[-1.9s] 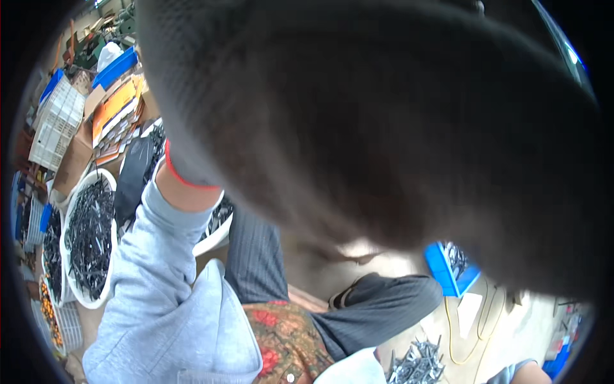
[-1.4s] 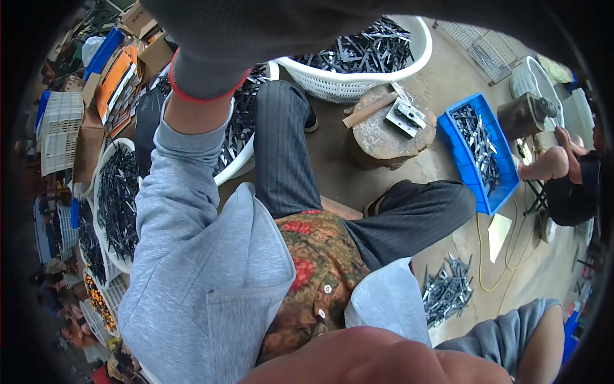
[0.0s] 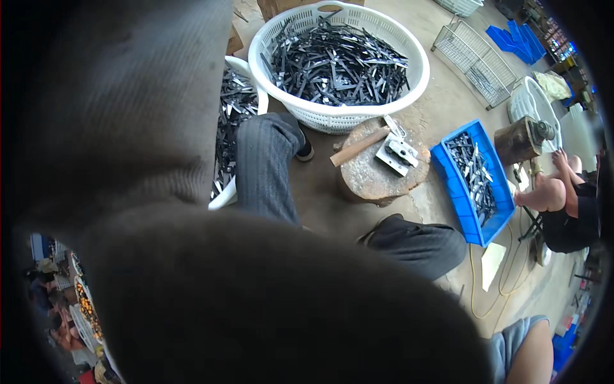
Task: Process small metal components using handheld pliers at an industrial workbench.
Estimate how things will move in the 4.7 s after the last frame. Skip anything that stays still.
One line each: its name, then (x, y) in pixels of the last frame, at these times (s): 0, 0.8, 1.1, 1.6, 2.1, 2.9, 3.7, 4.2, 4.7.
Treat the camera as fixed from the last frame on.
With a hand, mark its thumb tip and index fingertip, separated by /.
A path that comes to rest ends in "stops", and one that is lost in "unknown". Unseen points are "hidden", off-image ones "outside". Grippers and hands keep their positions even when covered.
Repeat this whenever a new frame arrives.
black metal shears: hidden hidden hidden (395, 64) (435, 146) (419, 148) (377, 133) (380, 143) (389, 144)
left hand: (245, 85)/(246, 56) (354, 85)/(350, 84) (359, 95)/(354, 95) (369, 76)/(376, 85) (399, 145)/(383, 158) (390, 167)/(386, 177) (368, 159)/(361, 160) (359, 159)/(348, 146) (365, 160)/(359, 143)

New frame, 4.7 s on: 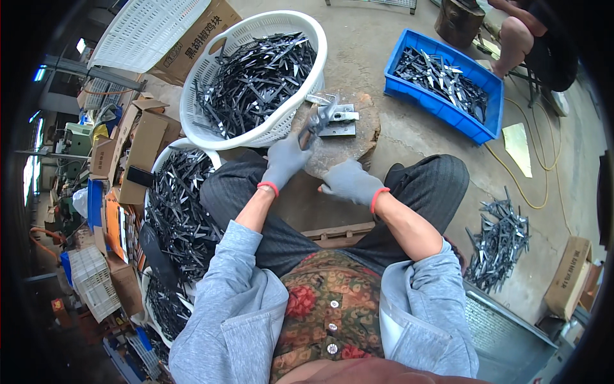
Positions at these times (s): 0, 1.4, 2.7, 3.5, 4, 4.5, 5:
black metal shears: (319, 120) (222, 140) (225, 65) (310, 129) (318, 101) (358, 105) (366, 95)
left hand: (310, 149)/(295, 139) (282, 108)/(274, 107) (255, 93)/(242, 108) (305, 151)/(288, 143) (317, 135)/(297, 126) (339, 167)/(320, 131) (325, 162)/(327, 153)
right hand: (322, 188)/(336, 184) (319, 185)/(335, 180) (321, 186)/(337, 182) (323, 189)/(337, 184) (322, 135)/(324, 122) (341, 114)/(330, 108) (349, 108)/(345, 117)

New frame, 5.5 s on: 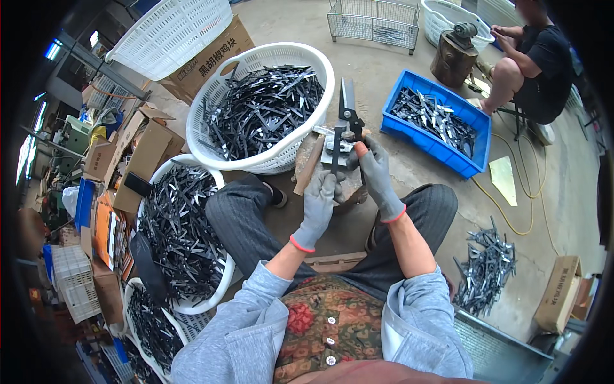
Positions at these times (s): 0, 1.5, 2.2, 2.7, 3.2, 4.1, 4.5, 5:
black metal shears: (348, 125) (379, 127) (377, 127) (349, 150) (342, 155) (329, 176) (316, 148) (328, 156)
left hand: (334, 176)/(342, 179) (342, 156)/(339, 141) (335, 164)/(335, 144) (325, 176)/(333, 180) (323, 176)/(327, 190) (311, 214)/(344, 205) (315, 177)/(309, 167) (320, 181)/(308, 173)
right hand: (355, 144)/(348, 142) (366, 135)/(369, 144) (365, 140)/(366, 141) (342, 158)/(334, 162) (339, 164)/(333, 169) (328, 193)/(311, 193) (338, 196)/(350, 197) (330, 207)/(346, 211)

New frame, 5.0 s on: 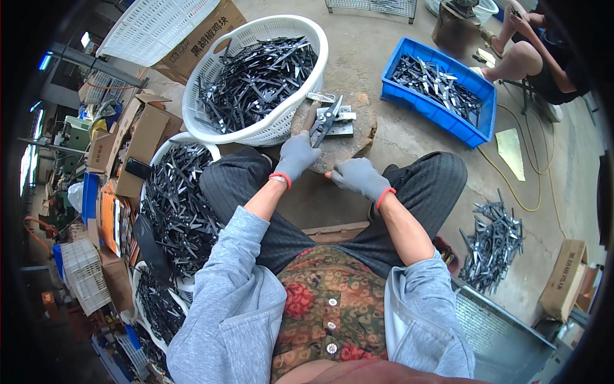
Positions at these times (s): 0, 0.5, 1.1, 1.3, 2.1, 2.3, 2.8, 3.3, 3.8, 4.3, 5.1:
black metal shears: (324, 123) (318, 120) (313, 125) (309, 102) (355, 117) (360, 116) (360, 114) (333, 142) (339, 139) (340, 139) (347, 122)
left hand: (317, 149)/(305, 141) (310, 147)/(299, 140) (300, 148)/(288, 139) (303, 134)/(292, 124) (295, 129)/(300, 135) (299, 127)/(304, 134) (303, 132)/(307, 137) (308, 139)/(301, 124) (302, 130)/(303, 138) (301, 137)/(299, 134) (310, 138)/(309, 135)
right hand: (328, 174)/(344, 179) (324, 176)/(341, 181) (325, 183)/(341, 185) (332, 146)/(340, 147) (340, 131)/(340, 130) (352, 126)/(353, 125) (354, 123)/(361, 125) (336, 143)/(332, 154) (342, 141)/(340, 152) (342, 142)/(341, 153) (348, 124)/(344, 127)

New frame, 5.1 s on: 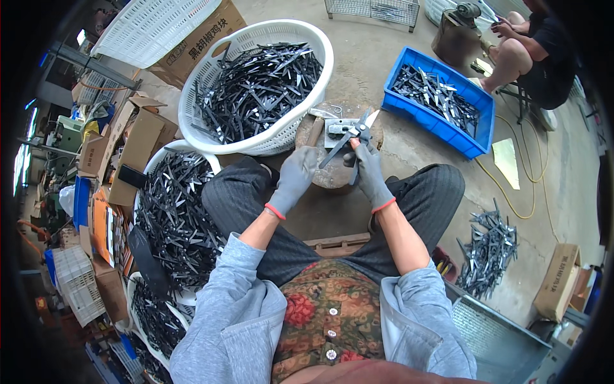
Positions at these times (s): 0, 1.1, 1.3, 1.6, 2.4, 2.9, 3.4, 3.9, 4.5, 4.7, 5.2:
black metal shears: (353, 136) (357, 133) (355, 139) (355, 141) (351, 143) (387, 116) (406, 99) (412, 105) (398, 115) (406, 120) (409, 121)
wooden-handled hammer: (314, 135) (314, 135) (311, 130) (314, 115) (314, 129) (306, 137) (306, 140) (303, 141) (297, 143) stops
left hand: (315, 152)/(314, 149) (315, 152)/(304, 137) (308, 146)/(302, 137) (314, 128)/(315, 135) (319, 139)/(310, 139) (310, 147)/(298, 143) (311, 156)/(299, 146) (307, 159)/(296, 146) (302, 158)/(291, 143) stops
right hand: (355, 139)/(350, 141) (353, 148)/(363, 147) (361, 154)/(372, 148) (366, 157)/(374, 148) (360, 161)/(367, 151) (376, 120)/(371, 119) (391, 99)/(384, 104) (400, 105)/(390, 110) (389, 114)/(380, 109) (397, 119)/(388, 112) (399, 121)/(392, 112)

